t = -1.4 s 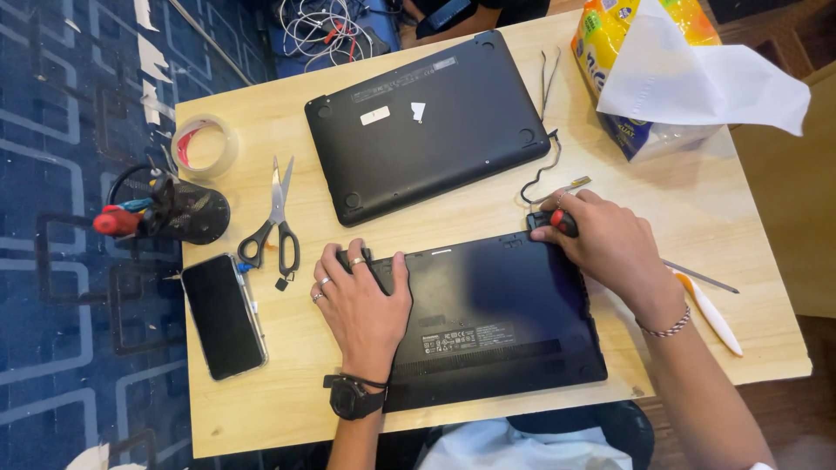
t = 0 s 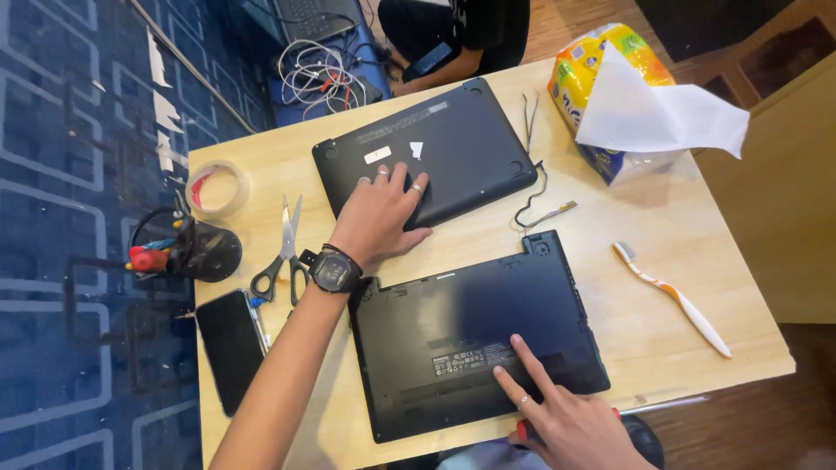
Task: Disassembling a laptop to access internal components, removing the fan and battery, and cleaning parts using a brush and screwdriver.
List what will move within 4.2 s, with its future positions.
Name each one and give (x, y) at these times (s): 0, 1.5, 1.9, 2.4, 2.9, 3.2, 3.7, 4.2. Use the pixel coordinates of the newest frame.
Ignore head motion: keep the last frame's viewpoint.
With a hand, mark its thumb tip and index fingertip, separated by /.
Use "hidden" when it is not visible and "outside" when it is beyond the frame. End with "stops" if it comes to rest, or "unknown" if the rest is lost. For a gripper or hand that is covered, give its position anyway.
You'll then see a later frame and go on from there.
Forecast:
black laptop base with vent grille: (477, 337) (494, 348) (482, 343) (459, 295) (454, 275) (423, 235) stops
slim black laptop: (425, 157) (444, 182) (443, 173) (398, 92) (390, 162) (396, 228) (472, 374) (493, 395)
black laptop bottom cover with white stickers: (425, 157) (444, 182) (443, 173) (398, 92) (390, 162) (396, 228) (472, 374) (493, 395)
red and black screwdriver: (594, 415) (577, 408) (579, 413) (552, 341) (514, 285) (561, 198) (560, 128) (527, 261)
black curved tweezers: (529, 121) (529, 121) (529, 121) (529, 121) (529, 121) (529, 121) (482, 189) (429, 263)
thin black display cable: (533, 200) (533, 200) (533, 200) (533, 200) (533, 200) (533, 200) (492, 132) (440, 115)
left hand: (431, 232)/(421, 177) (417, 128)/(383, 145) (416, 92)/(383, 136) (306, 3)/(298, 53) (276, 58)/(274, 118) (311, 156)/(305, 183) (422, 279)/(404, 322) (446, 299)/(436, 306)
right hand: (521, 428)/(499, 368) (534, 407)/(483, 365) (535, 417)/(483, 362) (498, 341)/(463, 300) (459, 286)/(435, 247) (525, 182)/(527, 177) (507, 105)/(513, 97) (462, 290)/(464, 264)

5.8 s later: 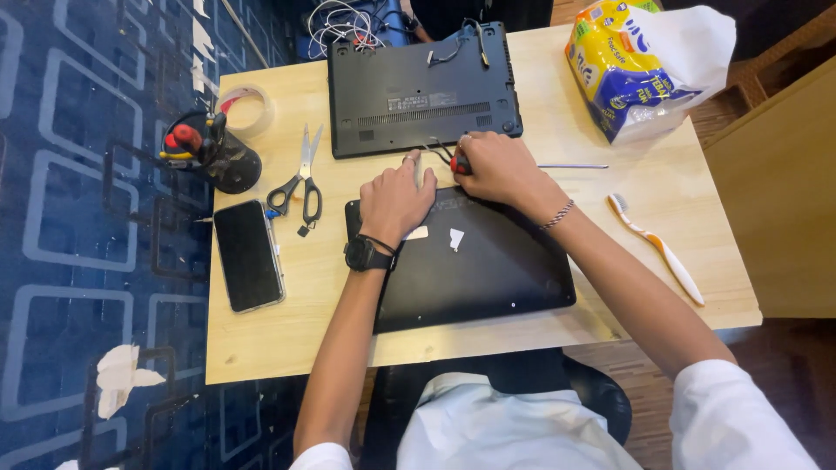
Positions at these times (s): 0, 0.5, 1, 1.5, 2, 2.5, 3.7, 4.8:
slim black laptop: (464, 258) (475, 245) (479, 257) stops
black laptop bottom cover with white stickers: (464, 258) (475, 245) (479, 257) stops
red and black screwdriver: (516, 164) (616, 192) (595, 157) (579, 153) (607, 294) (603, 279) (472, 219) (468, 206)
black curved tweezers: (440, 153) (578, 142) (510, 136) (466, 131) (476, 174) stops
left hand: (430, 172)/(417, 158) (446, 172)/(433, 185) (435, 219)/(432, 195) (488, 325)/(483, 288) (420, 297)/(378, 260) (373, 281)/(360, 257) (327, 274)/(333, 265) (349, 214)/(369, 211)
right hand: (456, 178)/(467, 164) (578, 165)/(589, 155) (531, 154)/(530, 138) (507, 147)/(505, 124) (562, 277)/(572, 245) (568, 268)/(574, 252) (411, 250)/(404, 215) (393, 198)/(409, 204)

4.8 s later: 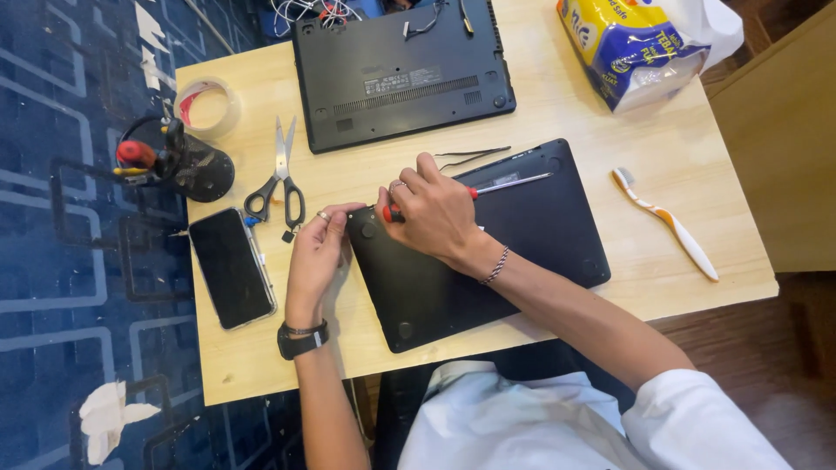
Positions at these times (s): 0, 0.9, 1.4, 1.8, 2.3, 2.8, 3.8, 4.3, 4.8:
slim black laptop: (477, 245) (481, 249) (472, 246) (474, 253) (470, 252) (456, 221) (480, 247) stops
black laptop bottom cover with white stickers: (477, 245) (480, 248) (470, 246) (472, 254) (475, 258) (483, 274) (619, 153) (434, 43) (407, 57)
red and black screwdriver: (466, 195) (454, 198) (456, 197) (452, 203) (466, 211) (488, 211) (749, 247) (434, 65) (427, 86)
left hand: (337, 212)/(359, 206) (339, 225)/(363, 209) (334, 227)/(355, 208) (373, 213)/(392, 201) (387, 217)/(408, 217) (391, 212)/(407, 212) (414, 159)/(412, 157) (311, 108)/(323, 106) (310, 120)/(312, 118)
right hand: (384, 193)/(401, 198) (379, 209)/(394, 209) (379, 213)/(390, 208) (375, 219)/(387, 216) (380, 226)/(390, 219) (379, 293)/(402, 256) (726, 168)/(668, 174) (356, 101)/(349, 90) (367, 144)/(346, 121)

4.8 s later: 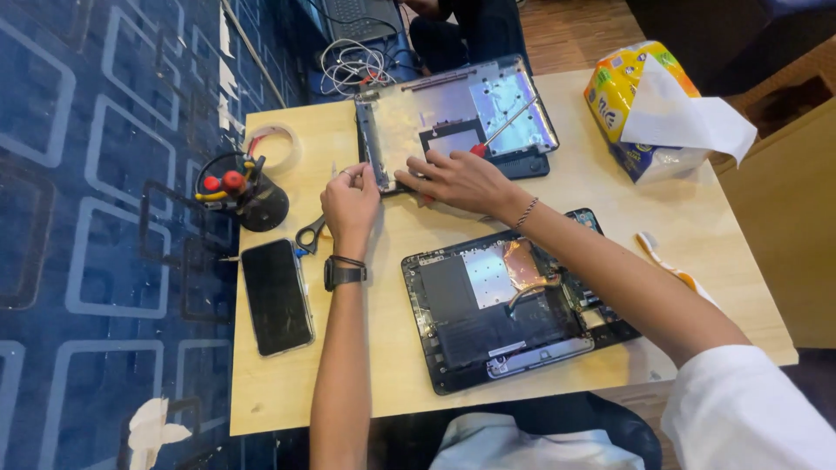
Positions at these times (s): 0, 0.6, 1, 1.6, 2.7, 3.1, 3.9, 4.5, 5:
black laptop bottom cover with white stickers: (455, 124) (454, 136) (444, 149) stops
red and black screwdriver: (479, 150) (674, 171) (636, 167) (647, 170) (640, 177) stops
battery connector cable: (526, 292) (526, 292) (533, 274) (542, 273) (553, 286) stops
left hand: (367, 170)/(367, 169) (398, 164)/(400, 162) (557, 292)/(545, 267) (545, 283)/(534, 271) (528, 310)/(547, 278) (527, 317)/(551, 284) (530, 318)/(550, 282) (563, 308)/(551, 278) (548, 305)/(554, 279)
right hand: (419, 196)/(403, 174) (702, 149)/(723, 131) (678, 118)/(662, 117) (670, 131)/(678, 134) (653, 147)/(654, 162) unknown

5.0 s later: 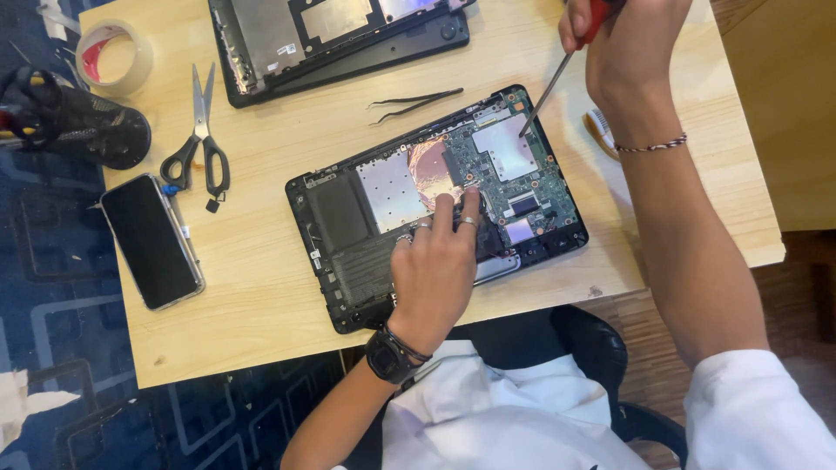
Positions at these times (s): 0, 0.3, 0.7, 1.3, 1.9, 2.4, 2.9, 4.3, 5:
red and black screwdriver: (579, 37) (582, 34) (567, 26) (561, 28) (611, 117) (649, 262) (642, 260) (541, 261) (532, 231)
battery connector cable: (468, 200) (465, 201) (378, 237) (377, 238) (427, 208) stops
left hand: (464, 224)/(470, 192) (448, 225)/(464, 202) (345, 237)/(311, 207) (329, 245)/(332, 232) (370, 119)/(375, 115) (463, 274)/(462, 259) (461, 279)/(462, 271) (527, 255)/(527, 258) (523, 251)/(512, 250)
right hand: outside outside/(595, 5) outside outside (701, 39)/(657, 14) (710, 269)/(722, 222) (697, 272)/(716, 212) (588, 270)/(527, 266) (503, 299)/(512, 244)

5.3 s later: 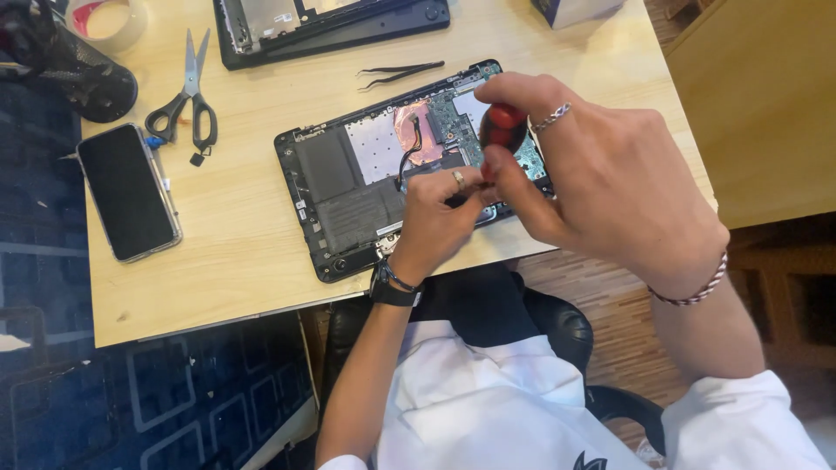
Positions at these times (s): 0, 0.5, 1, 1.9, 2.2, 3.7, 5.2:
red and black screwdriver: (502, 141) (523, 142) (529, 127) (536, 127) (536, 125) (527, 155) hidden
left hand: (492, 189)/(496, 190) (490, 186)/(499, 181) (499, 185)/(503, 175) (496, 182)/(503, 177) (492, 181)/(500, 177) (503, 192)/(491, 192) (280, 121)/(272, 124)
right hand: (493, 153)/(505, 96) (493, 151)/(517, 82) (518, 131)/(542, 75) (527, 125)/(549, 82) (530, 119)/(551, 84) (496, 162)/(525, 105) unknown

